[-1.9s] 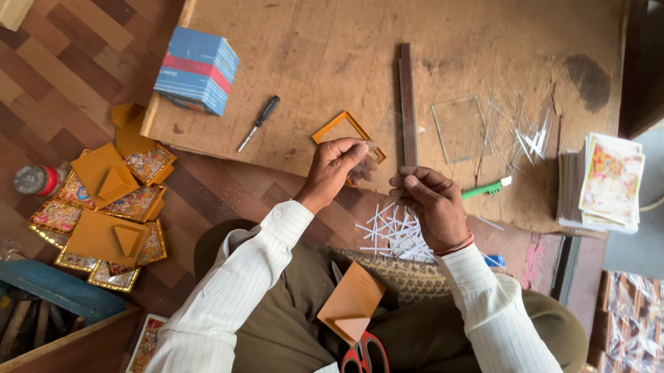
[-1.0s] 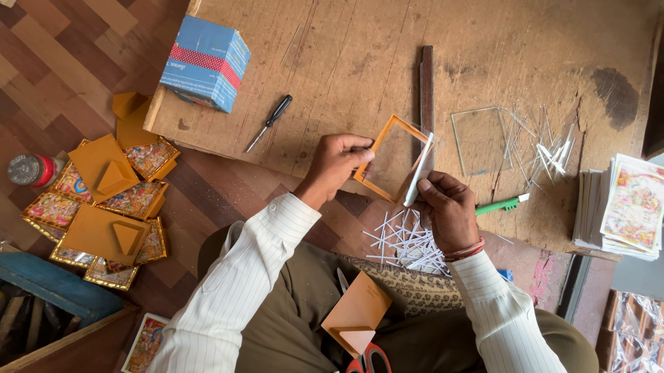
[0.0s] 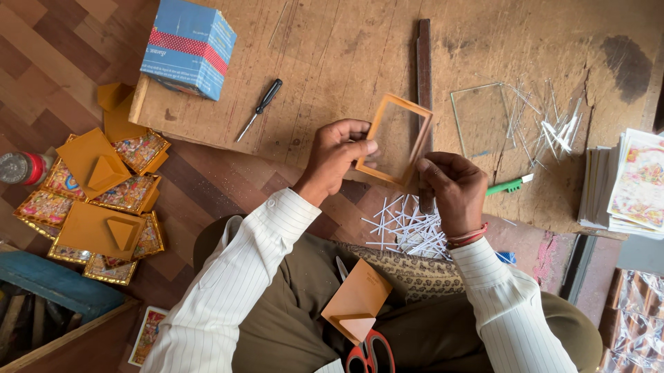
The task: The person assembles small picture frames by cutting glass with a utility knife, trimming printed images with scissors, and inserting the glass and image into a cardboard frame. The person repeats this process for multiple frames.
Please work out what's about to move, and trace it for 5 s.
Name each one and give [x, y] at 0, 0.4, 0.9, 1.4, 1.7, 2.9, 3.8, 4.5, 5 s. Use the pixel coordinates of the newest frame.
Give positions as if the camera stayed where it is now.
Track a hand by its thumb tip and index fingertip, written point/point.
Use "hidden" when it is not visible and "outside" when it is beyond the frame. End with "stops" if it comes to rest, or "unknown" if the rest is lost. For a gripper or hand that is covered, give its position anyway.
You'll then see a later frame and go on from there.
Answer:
small orange picture frame: [394, 140] [367, 131] stops
clear glass pane: [396, 142] [368, 132] [370, 136] stops
dark brown wooden straightedge: [424, 104] [424, 106] [405, 109] [386, 116] [385, 120] stops
green-handled glass cutter: [500, 189] [500, 189] [500, 189] [500, 189] [500, 189] [493, 191] [492, 194] [416, 202] [413, 183]
left hand: [370, 142]/[371, 131] [350, 137]/[343, 130] [353, 140]/[341, 123] [385, 155]/[383, 110] [385, 160]/[385, 108] [380, 165]/[384, 107] [382, 165]/[384, 107] stops
right hand: [424, 164]/[425, 158] [410, 184]/[426, 174] [398, 181]/[411, 166] [372, 194]/[389, 176] [372, 196]/[389, 176] [506, 202]/[498, 181] [476, 191]/[466, 182] [403, 191]/[408, 177] [402, 168]/[403, 158]

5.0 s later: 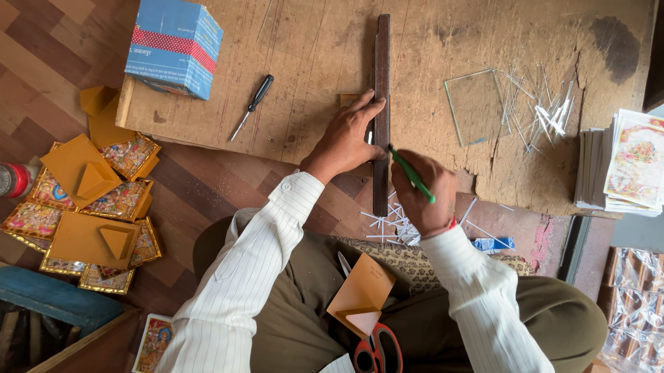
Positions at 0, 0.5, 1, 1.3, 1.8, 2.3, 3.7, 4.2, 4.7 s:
clear glass pane: [367, 131] [367, 131] [367, 131] [367, 131] [367, 131] [368, 129] [401, 166] [396, 159] [399, 147]
dark brown wooden straightedge: [382, 115] [381, 114] [382, 115] [381, 115] [382, 117] [427, 101] stops
green-handled glass cutter: [412, 174] [419, 115] [418, 87] [419, 125] [418, 184] [428, 164] [448, 164] [429, 179] [426, 171]
left hand: [382, 157]/[382, 99] [384, 158]/[384, 100] [383, 158]/[384, 99] [384, 159]/[383, 100] [383, 155]/[382, 97] [360, 137]/[345, 112] [399, 149]/[403, 138] stops
right hand: [399, 160]/[400, 149] [403, 106]/[405, 98] [399, 87]/[400, 85] [397, 122]/[397, 119] [405, 177]/[402, 166] [415, 162]/[426, 153] [429, 144]/[424, 151] [414, 153]/[415, 139] [418, 149]/[417, 136]

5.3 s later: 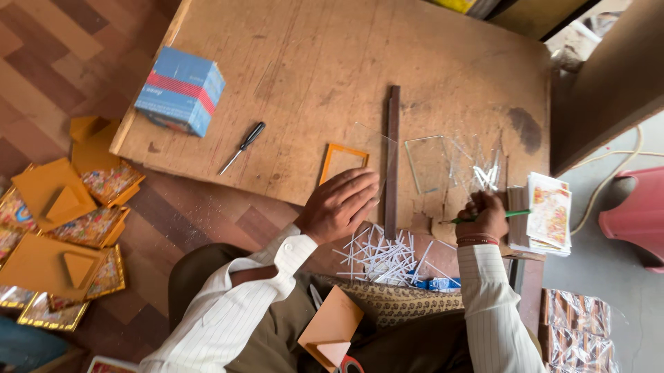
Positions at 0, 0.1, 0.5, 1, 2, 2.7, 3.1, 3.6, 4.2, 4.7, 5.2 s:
small orange picture frame: [343, 172] [343, 172] [343, 172] [338, 180] [368, 182] [372, 164] [375, 164] [372, 168] [364, 175] [335, 175] [333, 177]
clear glass pane: [371, 155] [372, 155] [389, 164] [379, 161] [370, 184] [372, 164] [375, 164] [372, 168] [363, 175] [335, 175] [334, 178]
dark brown wooden straightedge: [392, 162] [392, 162] [392, 162] [392, 162] [392, 162] [392, 162] [392, 162] [392, 162] [392, 162] [395, 151] [367, 154]
green-handled glass cutter: [486, 217] [479, 218] [411, 214] [423, 205] [421, 194] [417, 205] [416, 205] [419, 204] [420, 204] [390, 208] [370, 225]
left hand: [374, 200]/[375, 186] [375, 205]/[377, 189] [375, 217]/[382, 200] [333, 160]/[331, 150] [344, 159]/[352, 160] [334, 156]/[338, 149] [338, 158]/[342, 151] [339, 152]/[345, 159] [339, 169]/[335, 169] [314, 171]/[300, 169] [315, 175]/[301, 166]
right hand: [491, 188]/[485, 190] [486, 187]/[478, 189] [395, 199]/[390, 196] [407, 191]/[403, 187] [397, 193]/[390, 188] [395, 196]/[389, 193] [397, 195]/[394, 190] [398, 194]/[393, 190] [396, 195]/[392, 192] [380, 214]/[394, 200] [357, 225]/[367, 209]

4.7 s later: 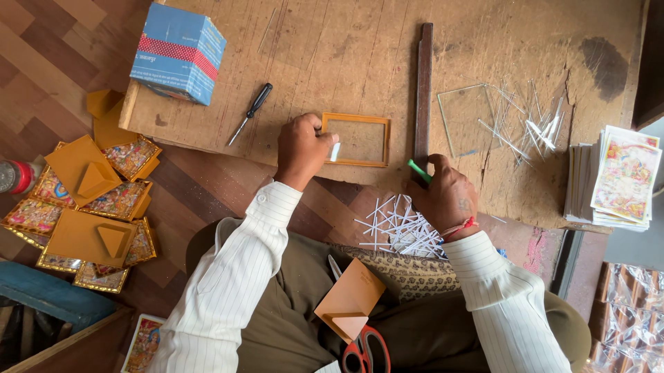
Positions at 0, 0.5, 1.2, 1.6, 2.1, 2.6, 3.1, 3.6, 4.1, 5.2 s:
dark brown wooden straightedge: [423, 110] [386, 117] [382, 127] [382, 131] [382, 131] [385, 131] [386, 131] [386, 132] [386, 131] [387, 117]
green-handled glass cutter: [421, 173] [397, 193] [384, 195] [506, 184] [429, 192] [416, 174] [420, 137] [429, 127] [419, 127] [397, 188]
left hand: [336, 135]/[321, 133] [338, 139]/[323, 129] [379, 179]/[384, 121] [377, 182]/[383, 122] [378, 180]/[385, 121] [381, 180]/[390, 122] [385, 181]/[393, 123] [383, 182]/[391, 122] [384, 182]/[392, 121] [363, 153]/[353, 110]
right hand: [409, 180]/[426, 164] [382, 194]/[394, 176] [368, 199]/[389, 185] [514, 166]/[471, 173] [414, 178]/[415, 167] [403, 164]/[403, 152] [405, 129]/[406, 121] [409, 123]/[408, 120] [400, 123]/[401, 122] [391, 184]/[404, 166]

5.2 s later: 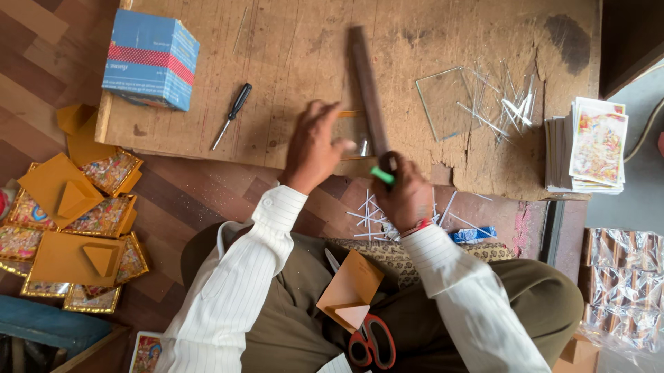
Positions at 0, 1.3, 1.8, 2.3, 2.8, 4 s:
small orange picture frame: [345, 135] [340, 140] [304, 127] [316, 118] [318, 125] [312, 139]
clear glass pane: [351, 135] [370, 133] [375, 150] [374, 152] [374, 155] [439, 113]
dark brown wooden straightedge: [369, 108] [402, 108] stops
green-handled glass cutter: [385, 177] [403, 184] [462, 155] [454, 151] [453, 144] [468, 147]
left hand: [349, 145]/[334, 104] [366, 137]/[364, 134] [361, 132]/[351, 120] [358, 132]/[353, 132] [362, 133]/[357, 133] [293, 114]/[291, 101]
right hand: [379, 173]/[390, 155] [390, 155]/[393, 143] [428, 149]/[423, 149] [423, 154]/[415, 154] [424, 151]/[419, 153] [454, 124]/[448, 118]

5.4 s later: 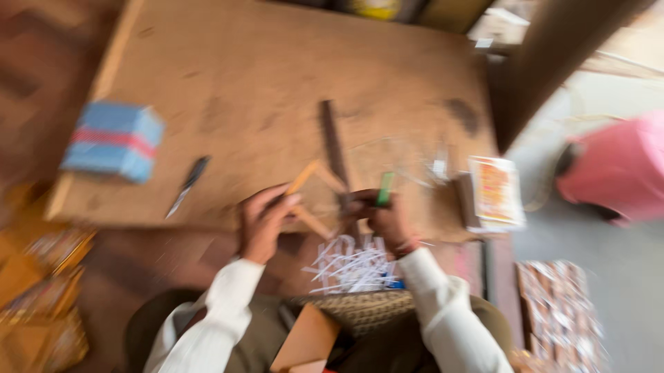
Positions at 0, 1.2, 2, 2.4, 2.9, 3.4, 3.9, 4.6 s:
small orange picture frame: [316, 200] [301, 217] [279, 203] [280, 202] [281, 207] stops
clear glass pane: [324, 201] [301, 217] [279, 203] [280, 202] [281, 208] stops
green-handled glass cutter: [384, 194] [347, 215] [373, 192] [392, 203] [402, 212] stops
colourful printed deity picture: [496, 191] [496, 191] [496, 191] [496, 191] [496, 191] [496, 194] [312, 255] [246, 263]
left hand: [291, 197]/[293, 185] [262, 187]/[270, 190] [255, 183]/[254, 178] [259, 179]/[251, 172] [274, 198]/[269, 186] [282, 225]/[280, 216] [297, 253]/[304, 251] [240, 266]/[250, 263]
right hand: [354, 207]/[352, 199] [312, 219]/[315, 222] [350, 199]/[356, 187] [392, 207]/[384, 197] [461, 206]/[481, 197] [491, 195]/[489, 195] [322, 340]/[329, 328] outside

